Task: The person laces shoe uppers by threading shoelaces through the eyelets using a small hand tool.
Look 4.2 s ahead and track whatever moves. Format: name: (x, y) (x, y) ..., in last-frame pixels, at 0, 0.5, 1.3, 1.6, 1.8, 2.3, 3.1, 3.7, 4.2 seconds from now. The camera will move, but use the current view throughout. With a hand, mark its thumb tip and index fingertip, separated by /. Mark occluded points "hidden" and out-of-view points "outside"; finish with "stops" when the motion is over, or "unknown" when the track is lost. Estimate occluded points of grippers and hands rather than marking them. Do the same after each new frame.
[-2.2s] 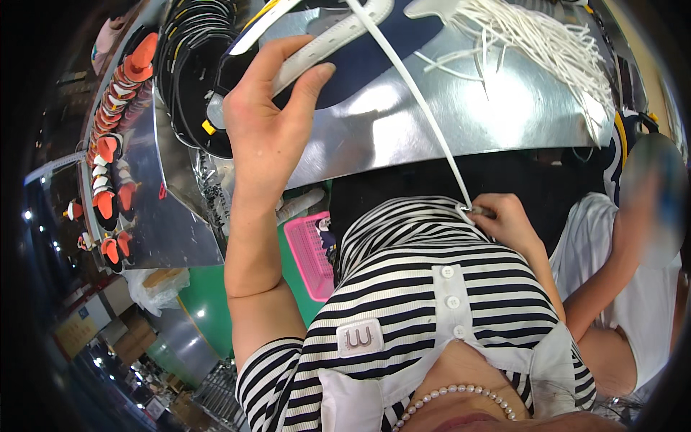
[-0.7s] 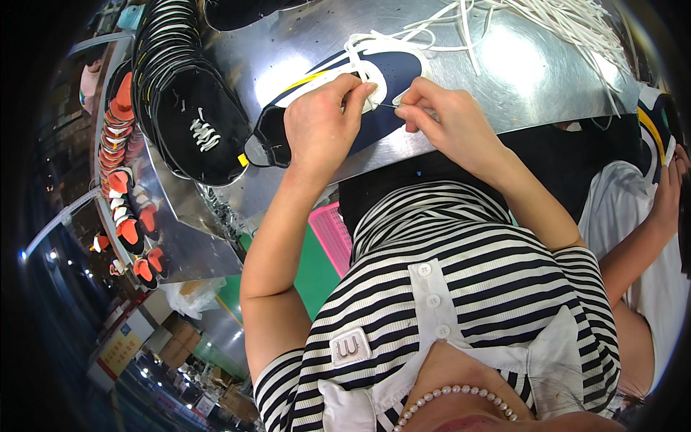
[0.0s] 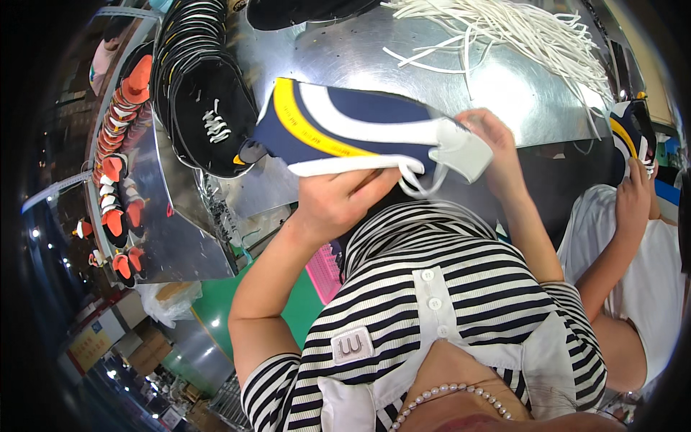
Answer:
navy, white and yellow shoe upper: (365, 132) (338, 112) (346, 119) (342, 126) (347, 125) (358, 137) (366, 122) (392, 111) (365, 122)
white shoelace: (419, 181) (385, 159) (394, 157) (393, 161) (394, 156) (402, 165) (335, 117) (389, 128) (333, 91)
small grey lacing hook tool: (424, 99) (446, 77) (446, 90) (444, 95) (444, 97) (446, 99) (467, 94) (474, 92) (435, 84)
left hand: (372, 170)/(387, 156) (365, 122)/(370, 126) (357, 111)/(359, 109) (382, 124)/(381, 137) (378, 130)/(373, 130) (388, 142)/(388, 146) (229, 128)/(226, 121) (346, 120)/(340, 117) (252, 98)/(256, 93)
right hand: (458, 123)/(450, 118) (415, 92)/(421, 66) (415, 98)/(423, 87) (415, 104)/(422, 86) (416, 104)/(424, 93) (418, 106)/(425, 98) (441, 98)/(442, 96) (442, 96)/(459, 75) (408, 94)/(416, 87)

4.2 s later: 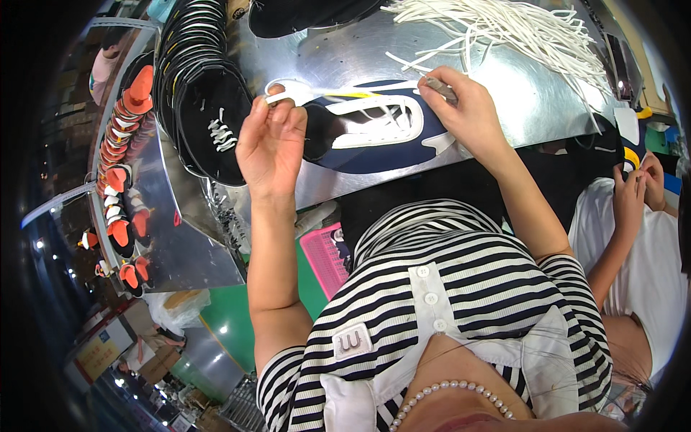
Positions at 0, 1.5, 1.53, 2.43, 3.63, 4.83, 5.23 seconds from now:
white shoelace: (340, 97) (408, 135) (408, 131) (412, 137) (421, 132) (402, 126) (402, 132)
small grey lacing hook tool: (439, 87) (428, 109) (424, 103) (424, 112) hidden (416, 145) (410, 149)
left hand: (259, 105)/(263, 100) (398, 102)/(392, 92) (397, 102)/(389, 92) (390, 113)/(382, 111) (409, 128)/(404, 111) (386, 146)/(368, 133) (395, 154)/(378, 145)
right hand: (413, 98)/(420, 91) (408, 113)/(402, 108) (408, 109)/(403, 105) (417, 115)/(423, 105) (422, 96)/(417, 93) (421, 151)/(422, 143) (415, 154)/(420, 153)

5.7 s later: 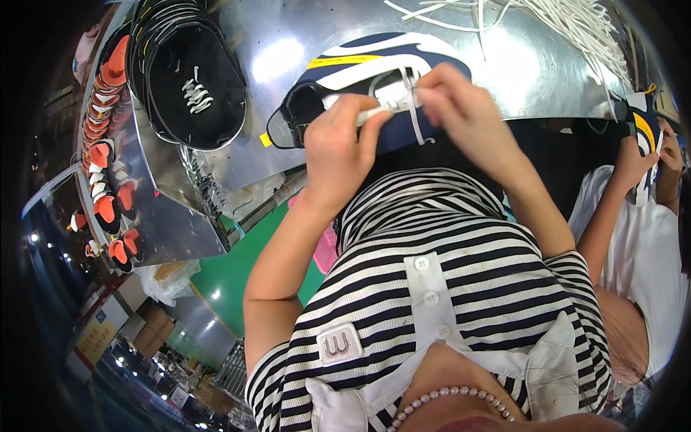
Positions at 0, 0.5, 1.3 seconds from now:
white shoelace: (408, 99) (408, 115) (402, 121)
small grey lacing hook tool: (419, 97) (426, 100) (415, 116)
left hand: (390, 118)/(377, 111) (392, 133)/(385, 131) (397, 139)/(391, 136)
right hand: (419, 94)/(423, 93) (414, 106)/(434, 107) (416, 125)/(409, 109)

